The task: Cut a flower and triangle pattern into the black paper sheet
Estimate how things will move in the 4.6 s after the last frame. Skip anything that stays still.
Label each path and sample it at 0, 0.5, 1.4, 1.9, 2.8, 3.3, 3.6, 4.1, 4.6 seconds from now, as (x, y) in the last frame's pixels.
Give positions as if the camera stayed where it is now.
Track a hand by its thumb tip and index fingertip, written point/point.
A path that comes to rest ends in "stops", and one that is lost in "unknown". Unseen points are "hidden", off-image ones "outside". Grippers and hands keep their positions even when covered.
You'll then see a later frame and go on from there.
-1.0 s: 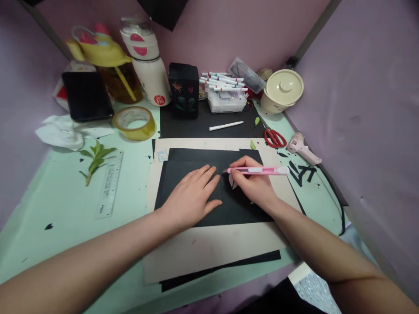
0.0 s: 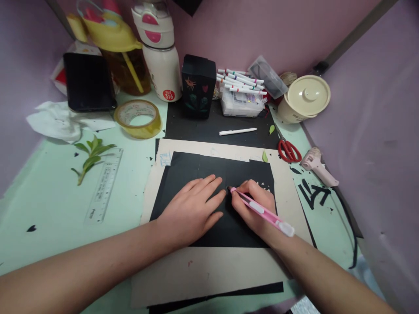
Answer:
pink craft knife: (261, 210) (256, 219) (257, 223) (258, 217) (256, 223) (255, 224) (254, 224) (244, 233) (251, 234)
right hand: (234, 193)/(237, 199) (234, 194)/(237, 204) (234, 197)/(237, 208) (234, 195)/(237, 202) (234, 197)/(239, 208) (235, 197)/(242, 211) (234, 197)/(239, 210) (233, 203)/(235, 219) (234, 204)/(237, 219)

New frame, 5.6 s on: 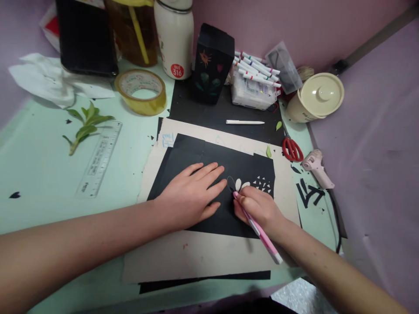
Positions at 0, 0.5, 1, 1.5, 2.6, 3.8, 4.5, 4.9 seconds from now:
pink craft knife: (257, 226) (260, 228) (268, 216) (264, 211) (263, 229) (266, 239) (269, 214) (265, 215)
right hand: (238, 198)/(242, 213) (241, 201)/(249, 218) (239, 194)/(243, 199) (235, 191)/(240, 196) (241, 203)/(248, 217) (245, 209)/(254, 226) (239, 195)/(245, 198) (237, 196)/(241, 200)

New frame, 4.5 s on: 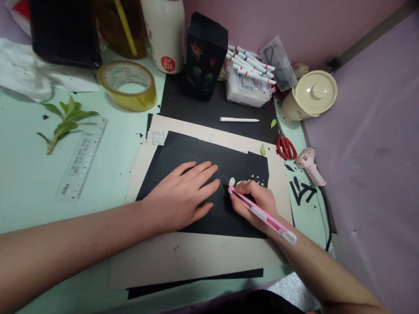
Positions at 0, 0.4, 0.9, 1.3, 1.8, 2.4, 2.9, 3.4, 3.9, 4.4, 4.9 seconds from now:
pink craft knife: (261, 214) (257, 215) (262, 232) (262, 238) (246, 227) (253, 217) (264, 167) (253, 171) (252, 170) (253, 165) (248, 162)
right hand: (232, 195)/(237, 198) (230, 196)/(234, 200) (236, 205)/(241, 215) (238, 209)/(244, 223) (230, 197)/(232, 211) (231, 190)/(233, 196) (239, 176)/(235, 177) (231, 187)/(233, 183) (231, 185)/(233, 182) (232, 178)/(232, 175) (232, 176)/(230, 174)

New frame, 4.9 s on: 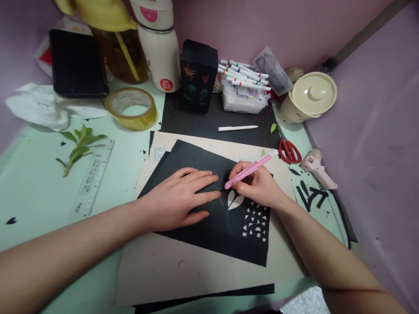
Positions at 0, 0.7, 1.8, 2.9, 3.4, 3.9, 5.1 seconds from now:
pink craft knife: (247, 171) (250, 168) (251, 168) (254, 170) (256, 177) (259, 180) (262, 182)
right hand: (233, 186)/(231, 184) (233, 183)/(234, 181) (234, 182)/(235, 182) (234, 183)/(235, 184) (233, 187)/(233, 186) (235, 186)/(233, 188) (235, 186)/(243, 191)

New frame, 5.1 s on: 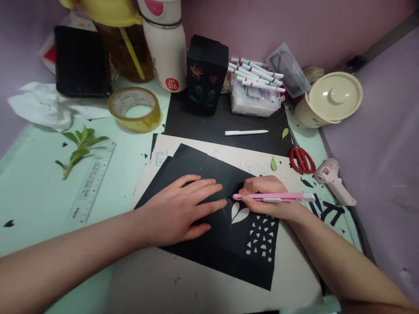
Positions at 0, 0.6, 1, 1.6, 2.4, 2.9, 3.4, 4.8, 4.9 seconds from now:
pink craft knife: (272, 197) (273, 217) (275, 218) (274, 224) (270, 241) (269, 245) (264, 248) (258, 274) (257, 276)
left hand: (210, 224)/(226, 204) (208, 222)/(226, 204) (209, 222)/(226, 205) (210, 222)/(225, 205) (212, 223)/(227, 202) (212, 224)/(226, 203) (212, 223)/(227, 203) (220, 230)/(229, 203) (220, 230)/(229, 203)
right hand: (241, 198)/(249, 204) (243, 206)/(246, 214) (245, 207)/(247, 215) (242, 208)/(244, 214) (243, 214)/(238, 216) (243, 218)/(239, 219) (242, 219)/(237, 219) (240, 232)/(234, 232) (240, 233)/(234, 233)

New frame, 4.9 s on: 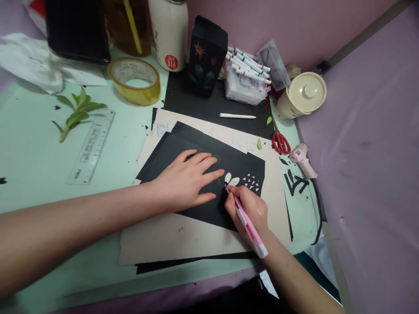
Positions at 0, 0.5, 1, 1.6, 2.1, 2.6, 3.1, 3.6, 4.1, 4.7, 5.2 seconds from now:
pink craft knife: (245, 220) (245, 225) (246, 231) (246, 233) (259, 229) (259, 178) (262, 177) (259, 177) (259, 181) (266, 181) (254, 189)
left hand: (215, 193)/(222, 172) (214, 194)/(223, 172) (214, 194)/(223, 172) (215, 194)/(223, 172) (213, 194)/(221, 173) (212, 193)/(217, 175) (212, 191)/(218, 175) (212, 190)/(218, 173) (211, 191)/(217, 174) (212, 191)/(221, 174) (213, 194)/(221, 181)
right hand: (232, 193)/(227, 193) (232, 196)/(228, 198) (232, 200)/(228, 203) (233, 202)/(229, 203) (236, 202)/(231, 201) (238, 171)/(241, 174) (238, 172)/(240, 176) (235, 173)/(237, 176) (234, 180)/(238, 184) (240, 179)/(240, 165) (230, 185)/(227, 175)

